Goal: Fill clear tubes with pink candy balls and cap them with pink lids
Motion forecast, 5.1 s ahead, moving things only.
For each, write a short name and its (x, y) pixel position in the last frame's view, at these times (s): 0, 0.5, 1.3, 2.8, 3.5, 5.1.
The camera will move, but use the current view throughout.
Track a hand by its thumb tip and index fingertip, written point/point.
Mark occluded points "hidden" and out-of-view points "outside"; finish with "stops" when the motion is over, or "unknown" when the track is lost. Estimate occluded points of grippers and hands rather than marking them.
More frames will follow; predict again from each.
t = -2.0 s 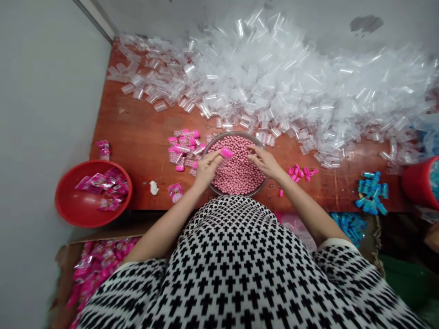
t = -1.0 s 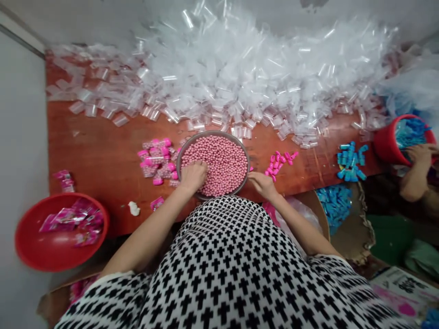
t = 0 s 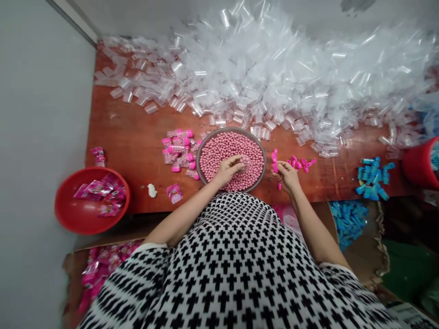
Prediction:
pink plastic cap: (275, 162) (262, 156) (242, 153) (243, 161) (248, 171) hidden
left hand: (245, 165)/(246, 158) (241, 164)/(244, 158) (245, 164)/(248, 158) (244, 169)/(247, 168) (245, 173)/(246, 176) unknown
right hand: (276, 165)/(274, 164) (260, 165)/(257, 161) (251, 162)/(244, 150) (247, 169)/(244, 166) (244, 178)/(234, 160) (248, 165)/(246, 161)

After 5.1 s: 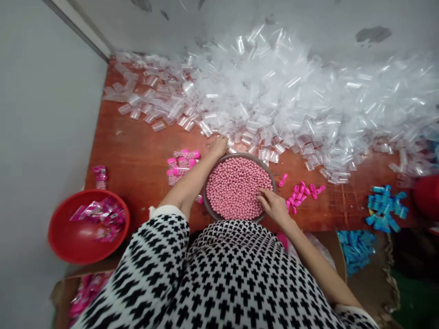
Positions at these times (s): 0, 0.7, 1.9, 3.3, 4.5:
clear plastic tube: hidden (232, 177) (247, 189) (252, 200) (258, 214)
pink plastic cap: hidden hidden (256, 242) (260, 202) (267, 215)
right hand: (259, 197)/(258, 191) (287, 186)/(283, 180) (260, 240)/(254, 234) (263, 209)/(256, 197) (270, 215)/(259, 211)

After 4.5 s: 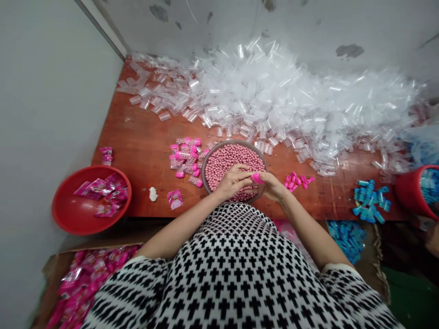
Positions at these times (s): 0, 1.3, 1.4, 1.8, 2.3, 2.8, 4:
pink plastic cap: hidden hidden hidden hidden (288, 173) (256, 211) (254, 165)
left hand: (252, 180)/(257, 176) (221, 132)/(219, 128) (218, 130)/(216, 125) (227, 161)/(227, 163) (249, 166)/(250, 163) (247, 167)/(249, 162) (244, 173)/(248, 167)
right hand: (259, 175)/(250, 177) (244, 168)/(242, 170) (249, 170)/(246, 172) (292, 180)/(290, 181) (286, 172)/(286, 172) (256, 212)/(251, 212) (253, 171)/(251, 162)

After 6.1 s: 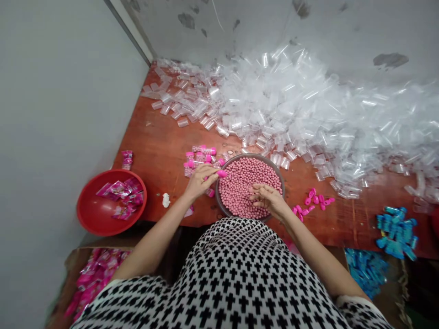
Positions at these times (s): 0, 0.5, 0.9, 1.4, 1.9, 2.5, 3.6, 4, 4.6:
clear plastic tube: hidden hidden hidden hidden hidden (242, 186) (256, 191) (259, 193) (267, 202)
clear plastic tube: hidden hidden hidden hidden hidden (250, 187) (241, 183) stops
left hand: (220, 174)/(223, 170) (248, 152)/(243, 150) unknown
right hand: (259, 189)/(254, 187) (260, 187)/(258, 189) (262, 187)/(260, 187) (266, 183)/(264, 184) (259, 153)/(260, 147) (267, 184)/(262, 181) (314, 208)/(311, 202) (309, 202)/(306, 200) (276, 207)/(273, 200)

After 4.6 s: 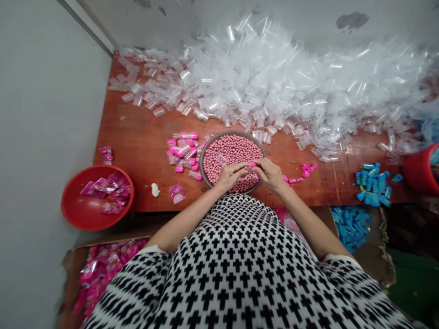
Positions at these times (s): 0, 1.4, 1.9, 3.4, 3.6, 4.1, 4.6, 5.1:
clear plastic tube: (246, 168) (237, 164) hidden hidden hidden hidden hidden hidden
pink plastic cap: (252, 165) (243, 162) hidden hidden hidden hidden hidden hidden
clear plastic tube: (222, 160) (222, 160) (222, 160) (243, 162) (242, 161) (241, 166) (239, 162) (245, 169)
pink plastic cap: hidden hidden hidden (281, 165) (269, 158) (247, 165) (251, 160) (251, 167)
left hand: (248, 171)/(251, 165) (238, 165)/(242, 162) (212, 156)/(207, 157) (244, 161)/(244, 158) (243, 161)/(244, 158) (245, 168)/(249, 165) (243, 163)/(246, 158) (249, 169)/(254, 166)
right hand: (253, 169)/(250, 165) (242, 155)/(237, 163) (245, 160)/(244, 162) (280, 168)/(279, 162) (268, 162)/(266, 153) (249, 169)/(244, 161) (253, 170)/(249, 157) (252, 166)/(249, 168)

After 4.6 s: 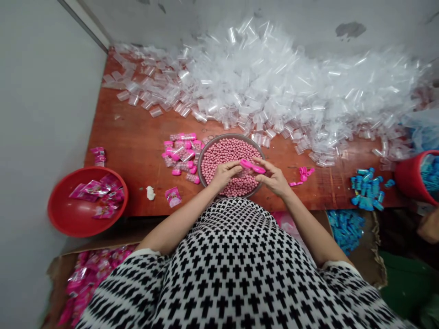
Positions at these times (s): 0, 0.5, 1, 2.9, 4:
clear plastic tube: (239, 167) (246, 172) (208, 137) hidden hidden
pink plastic cap: (252, 166) (252, 174) (214, 142) hidden hidden
handful of clear tubes: hidden hidden hidden (253, 109) (238, 160)
left hand: (244, 169)/(246, 164) (249, 175)/(254, 172) (211, 148)/(214, 143) unknown
right hand: (253, 177)/(250, 163) (252, 172)/(249, 174) (255, 138)/(253, 133) (257, 109)/(260, 107) (241, 173)/(242, 168)

